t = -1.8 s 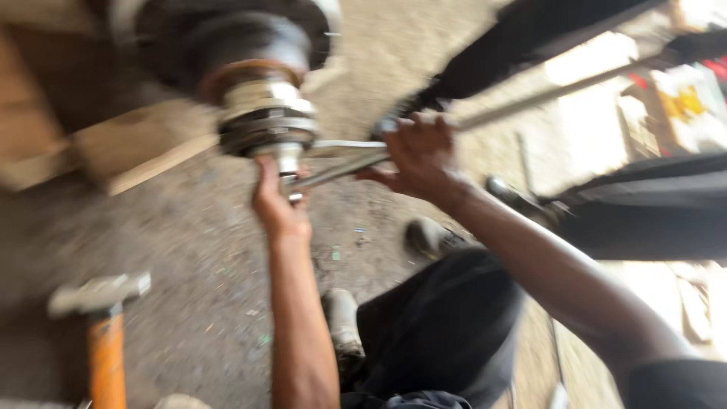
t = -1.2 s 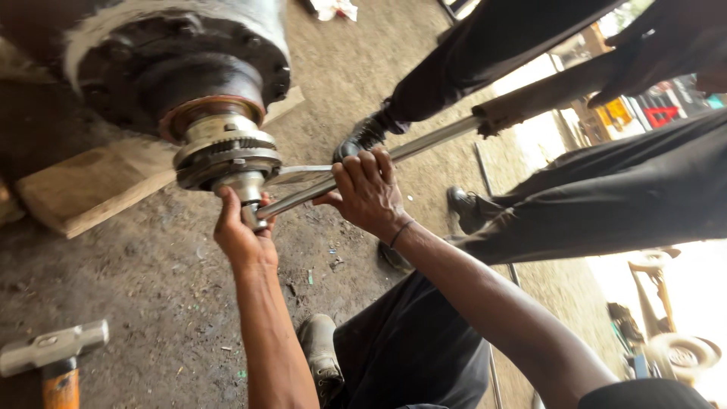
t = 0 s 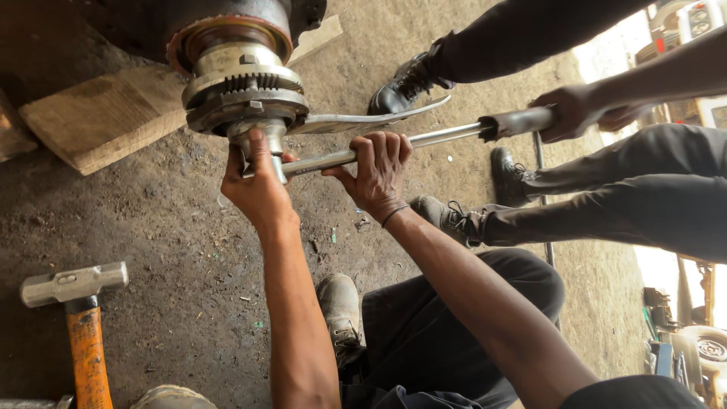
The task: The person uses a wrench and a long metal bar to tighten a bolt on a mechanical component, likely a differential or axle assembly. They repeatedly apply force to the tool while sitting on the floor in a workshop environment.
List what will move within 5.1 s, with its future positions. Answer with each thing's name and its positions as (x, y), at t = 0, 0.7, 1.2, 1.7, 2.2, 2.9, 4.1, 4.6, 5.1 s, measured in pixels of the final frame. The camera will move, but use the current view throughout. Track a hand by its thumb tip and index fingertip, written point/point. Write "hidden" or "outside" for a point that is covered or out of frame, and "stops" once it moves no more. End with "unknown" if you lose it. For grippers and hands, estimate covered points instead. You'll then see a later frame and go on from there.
long steel socket wrench: (369, 152) (354, 184) (418, 205) (424, 116) (416, 120) (375, 135) (362, 158) (336, 172) (380, 179)
left hand: (258, 130)/(252, 127) (281, 155)/(261, 145) (267, 189)/(268, 183) (237, 155)/(266, 147) (221, 143)/(247, 138) (214, 152)/(243, 143) (251, 139)/(248, 135) (259, 135)/(231, 131) (274, 160)/(267, 156)
right hand: (321, 172)/(354, 145) (325, 189)/(349, 175) (347, 222)/(380, 207) (323, 185)/(366, 158) (310, 174)/(342, 140) (298, 184)/(339, 151) (323, 181)/(358, 164) (319, 180)/(347, 170) (340, 193)/(370, 181)

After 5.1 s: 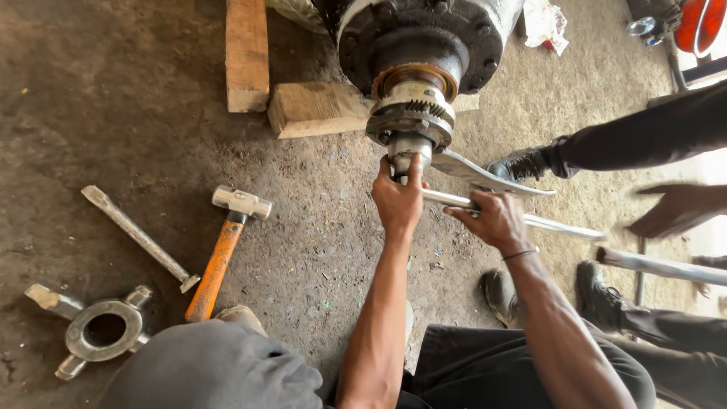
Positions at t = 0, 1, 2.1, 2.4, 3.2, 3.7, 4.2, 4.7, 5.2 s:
long steel socket wrench: (491, 210) (538, 168) (527, 171) (526, 175) (453, 191) (475, 202) (544, 174) (532, 165) (532, 166)
left hand: (418, 161)/(409, 159) (402, 140)/(416, 148) (402, 143)/(414, 150) (404, 142)/(414, 150) (421, 139)/(397, 128) (418, 154)/(403, 147) (397, 147)/(408, 152) (404, 141)/(416, 147) (404, 139)/(415, 146)
right hand: (447, 213)/(475, 214) (449, 177)/(495, 168) (449, 178)/(495, 170) (451, 182)/(494, 176) (435, 200)/(455, 204) (442, 207)/(470, 210) (459, 190)/(500, 171) (455, 173)/(503, 170) (458, 175)/(502, 166)

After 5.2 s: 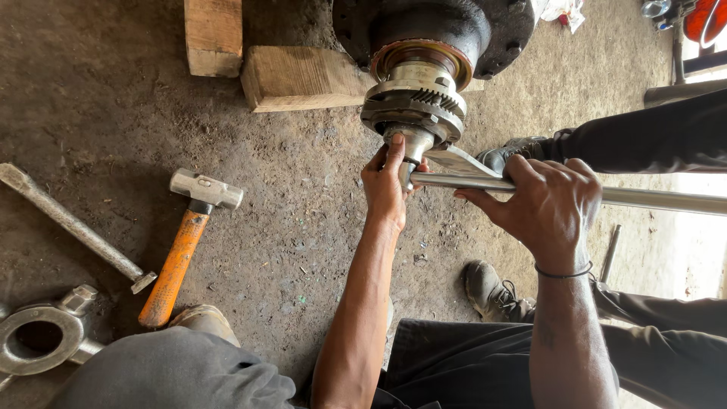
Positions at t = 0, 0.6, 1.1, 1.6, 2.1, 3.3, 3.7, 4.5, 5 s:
long steel socket wrench: (545, 190) (545, 190) (539, 195) (500, 197) (453, 197) (560, 188) (547, 189) (547, 191) (536, 192)
left hand: (399, 138)/(411, 144) (399, 138)/(412, 145) (400, 138)/(411, 144) (408, 139)/(403, 136) (419, 140)/(390, 122) (392, 143)/(407, 145) stops
right hand: (460, 191)/(511, 186) (458, 192)/(510, 183) (455, 194)/(508, 190) (451, 202)/(488, 191) (436, 203)/(452, 203) (502, 173)/(526, 188) (511, 160)/(528, 189) (514, 160)/(525, 188) (516, 173)/(520, 170)

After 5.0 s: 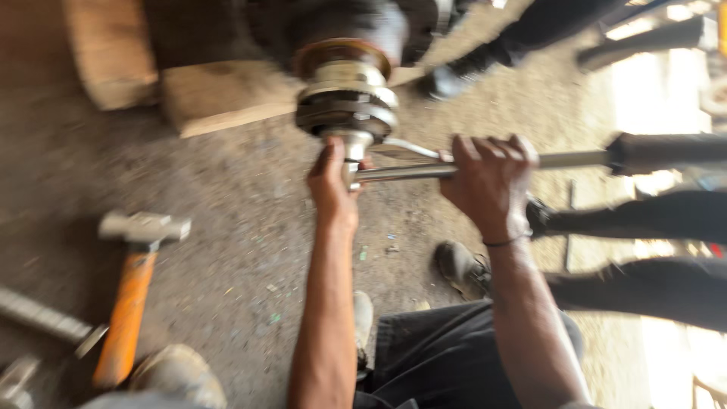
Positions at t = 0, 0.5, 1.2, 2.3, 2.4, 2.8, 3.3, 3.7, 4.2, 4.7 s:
long steel socket wrench: (477, 167) (471, 170) (477, 167) (477, 168) (476, 168) (456, 176) (437, 180) (422, 185) (389, 187) (400, 189)
left hand: (336, 140)/(352, 142) (328, 140)/(342, 142) (333, 140)/(349, 143) (337, 139)/(349, 144) (337, 138)/(348, 141) (336, 138)/(346, 143) (337, 141)/(334, 137) (330, 138)/(325, 134) (345, 140)/(317, 127) (352, 143)/(333, 135)
right hand: (455, 152)/(457, 149) (436, 148)/(455, 161) (437, 147)/(459, 161) (441, 150)/(462, 168) (441, 149)/(460, 167) (431, 165)/(449, 174) (419, 168)/(437, 181) (414, 178)/(430, 181) (387, 189)/(398, 190) (397, 193)/(401, 191)

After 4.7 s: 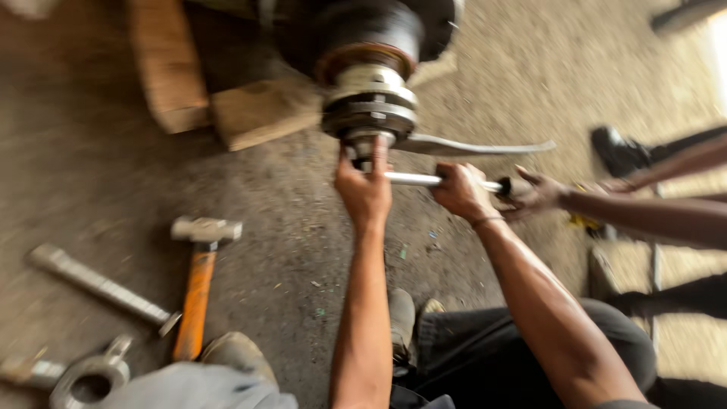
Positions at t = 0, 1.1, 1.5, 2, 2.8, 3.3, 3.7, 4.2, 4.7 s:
long steel socket wrench: (434, 182) (537, 139) (530, 146) (533, 146) (532, 147) (510, 156) stops
left hand: (378, 138)/(362, 133) (362, 138)/(382, 138) (366, 138)/(384, 139) (366, 137)/(384, 139) (365, 137)/(382, 140) (354, 140)/(369, 138) stops
right hand: (434, 186)/(438, 184) (485, 134)/(501, 145) (486, 134)/(502, 144) (488, 134)/(502, 143) (487, 133)/(498, 137) (463, 159)/(483, 148) (417, 140)/(464, 70) (409, 126)/(466, 54) (414, 133)/(465, 66)

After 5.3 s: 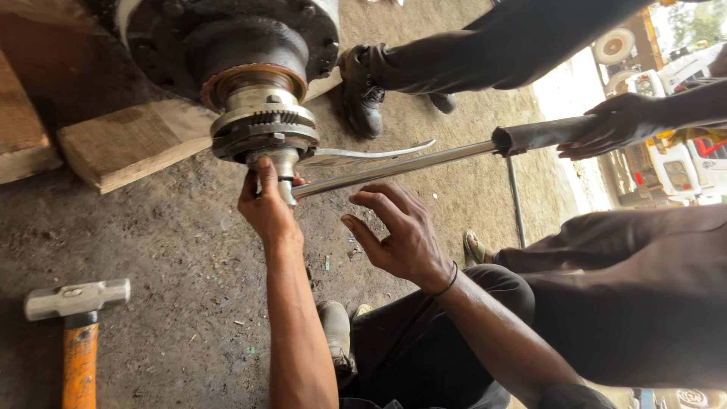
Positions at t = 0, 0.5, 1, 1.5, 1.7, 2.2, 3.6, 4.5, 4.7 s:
long steel socket wrench: (389, 169) (392, 171) (390, 172) (368, 183) (369, 182) (367, 183) (363, 190) (420, 128) (419, 147)
left hand: (266, 157)/(272, 155) (263, 157)/(270, 156) (260, 156)/(270, 157) (273, 156)/(255, 153) (275, 155)/(255, 151) (274, 156)/(256, 152) (287, 155)/(268, 150) (266, 159)/(285, 153) (268, 156)/(284, 152)
right hand: (344, 221)/(353, 201) (355, 210)/(364, 193) (339, 216)/(346, 197) (331, 220)/(339, 200) (333, 217)/(340, 198) (328, 222)/(335, 203) (340, 198)/(354, 195) (385, 136)/(394, 137) (382, 151)/(395, 153)

